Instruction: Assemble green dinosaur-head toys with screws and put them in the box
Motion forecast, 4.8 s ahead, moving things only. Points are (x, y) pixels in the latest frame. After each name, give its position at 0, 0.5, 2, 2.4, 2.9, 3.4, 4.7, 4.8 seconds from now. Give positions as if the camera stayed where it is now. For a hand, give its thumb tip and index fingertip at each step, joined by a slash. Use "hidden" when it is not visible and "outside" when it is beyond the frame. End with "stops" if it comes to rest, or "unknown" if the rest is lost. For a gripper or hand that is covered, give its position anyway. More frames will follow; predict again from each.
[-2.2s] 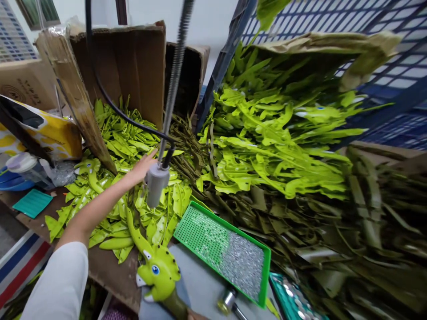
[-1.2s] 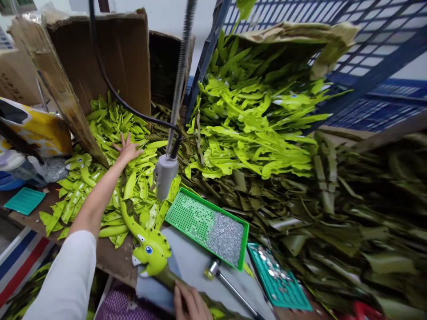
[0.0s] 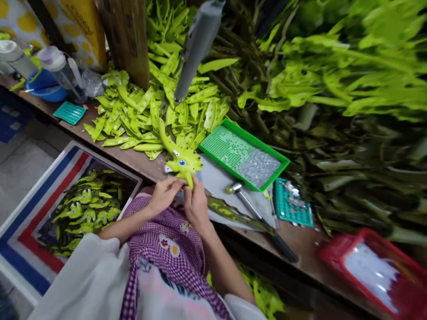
green dinosaur-head toy: (185, 164) (186, 163) (189, 147) (198, 143) (204, 139) (211, 137) (200, 138) (196, 140)
lime green leaf-shaped plastic piece: (187, 179) (221, 196) (218, 186) (228, 185) (240, 180) (242, 178) (235, 180) (230, 185)
left hand: (183, 188)/(186, 190) (201, 207)/(194, 190) (221, 194)/(209, 172) (221, 194)/(218, 187) (234, 179)/(241, 175) (237, 177)/(244, 173) (242, 202)/(254, 206) (230, 214)/(243, 212)
right hand: (190, 192)/(192, 177) (220, 202)/(221, 191) (219, 200)/(222, 181) (226, 194)/(227, 179) (231, 187)/(234, 174) (234, 184)/(238, 171) (245, 203)/(245, 195) (244, 204)/(244, 196)

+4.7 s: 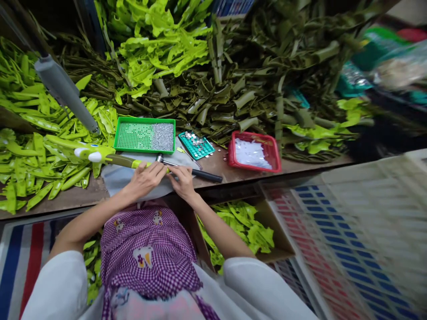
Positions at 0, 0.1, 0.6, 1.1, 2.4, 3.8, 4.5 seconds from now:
green dinosaur-head toy: (101, 155) (98, 158) (93, 175) stops
lime green leaf-shaped plastic piece: (148, 166) (148, 172) (139, 187) (135, 189) (138, 188) (129, 190) (138, 189)
gray electric screwdriver: (65, 91) (65, 91) (65, 91) (30, 91) (144, 98) (114, 163) (124, 97)
left hand: (159, 179)/(168, 175) (159, 193)/(164, 185) (139, 187)/(132, 185) (135, 189)/(127, 185) (132, 187)/(120, 181) (131, 187)/(122, 183) (132, 187)/(119, 183)
right hand: (166, 176)/(164, 170) (167, 177)/(164, 172) (141, 166)/(146, 147) (22, 108)/(37, 103) (137, 102)/(136, 107) (112, 168)/(116, 167) (119, 101)/(121, 108)

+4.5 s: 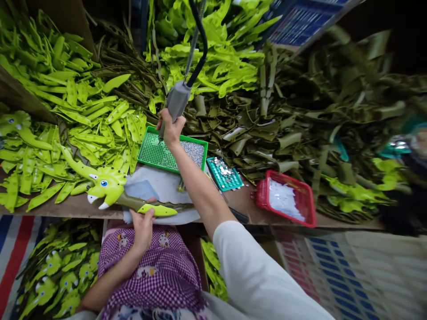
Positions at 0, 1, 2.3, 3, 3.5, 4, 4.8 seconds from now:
green dinosaur-head toy: (109, 185) (110, 186) (111, 185) (111, 185) (110, 185) (111, 184) (134, 232)
lime green leaf-shaped plastic piece: (158, 211) (160, 211) (160, 210) (159, 210) (157, 210) (155, 210) (203, 252)
gray electric screwdriver: (174, 107) (249, 219) (241, 213) (222, 207) (219, 216) (164, 187) (66, 135)
left hand: (154, 208)/(136, 196) (157, 208)/(141, 201) (162, 211)/(141, 203) (162, 210)/(141, 201) (161, 210)/(141, 201) (161, 209)/(139, 197) (127, 293)/(135, 283)
right hand: (164, 108)/(159, 116) (234, 214)/(198, 195) (223, 216)/(191, 197) (203, 217)/(180, 191) (200, 225)/(179, 198) unknown

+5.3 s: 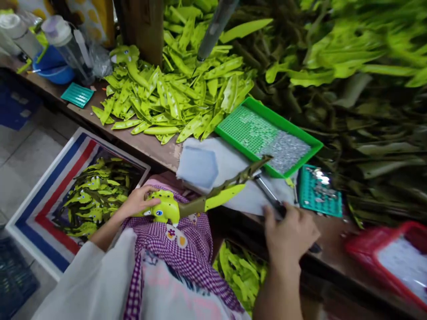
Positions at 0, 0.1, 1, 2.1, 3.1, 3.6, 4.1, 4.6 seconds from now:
green dinosaur-head toy: (163, 209) (163, 205) (150, 199) (143, 188) (178, 189) (179, 190) (162, 186) (192, 203)
lime green leaf-shaped plastic piece: (224, 196) (219, 190) (195, 173) (187, 163) (211, 145) (211, 147) hidden hidden
small black-handled hammer: (277, 204) (276, 208) (241, 194) (249, 190) (210, 204) (210, 193) (265, 205) (271, 204)
left hand: (160, 201)/(159, 193) (157, 198)/(155, 193) (146, 189)/(141, 189) (143, 176)/(141, 178) (172, 180)/(170, 180) (171, 182)/(168, 182) (160, 196)/(155, 183) (163, 205)/(168, 205)
right hand: (267, 207)/(277, 201) (271, 206)/(279, 204) (232, 199)/(227, 189) (244, 192)/(239, 180) (208, 207)/(205, 197) (209, 192)/(204, 185) (263, 215)/(274, 207) (224, 221)/(239, 213)

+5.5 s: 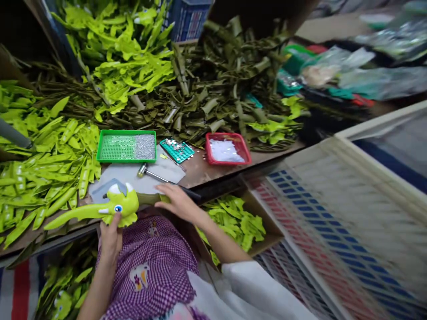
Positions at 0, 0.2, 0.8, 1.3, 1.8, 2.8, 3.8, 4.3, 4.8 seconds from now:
lime green leaf-shaped plastic piece: hidden (170, 196) (172, 196) (179, 201) (169, 203) hidden (166, 206) stops
small white plastic horn: hidden hidden (227, 138) (132, 186) (118, 187) hidden hidden hidden hidden
left hand: (121, 214)/(113, 209) (121, 202)/(115, 197) (122, 200)/(114, 195) (123, 201)/(117, 196) (123, 203)/(117, 197) (122, 205)/(119, 200) stops
right hand: (160, 205)/(158, 191) (219, 145)/(217, 145) (229, 138)/(230, 142) (128, 181)/(130, 184) (119, 189)/(120, 191) (121, 191)/(123, 190) stops

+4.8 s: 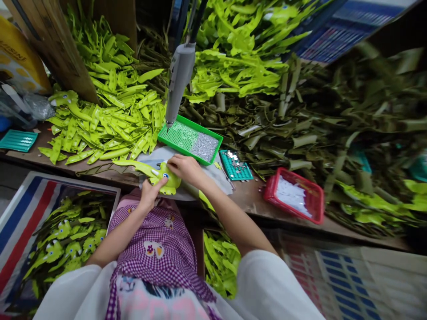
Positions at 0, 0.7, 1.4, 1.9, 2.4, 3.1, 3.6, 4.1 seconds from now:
green dinosaur-head toy: (168, 179) (168, 179) (167, 179) (143, 192) (32, 238) (65, 252) hidden hidden
lime green leaf-shaped plastic piece: (206, 201) (206, 202) (206, 203) (190, 214) (77, 226) hidden hidden hidden
small white plastic horn: hidden (168, 165) (166, 164) (157, 178) (33, 223) hidden hidden hidden
left hand: (167, 178)/(161, 173) (167, 179)/(161, 173) (166, 178)/(162, 174) (132, 193)/(131, 186) (96, 227)/(93, 222) (82, 238)/(86, 237) (74, 149)/(68, 145) (69, 111)/(62, 110)
right hand: (169, 166)/(167, 167) (172, 166)/(169, 166) (168, 165)/(166, 166) (180, 216)/(181, 201) (77, 228)/(80, 222) (110, 222)/(108, 220) (94, 192)/(88, 187) (145, 196)/(138, 195)

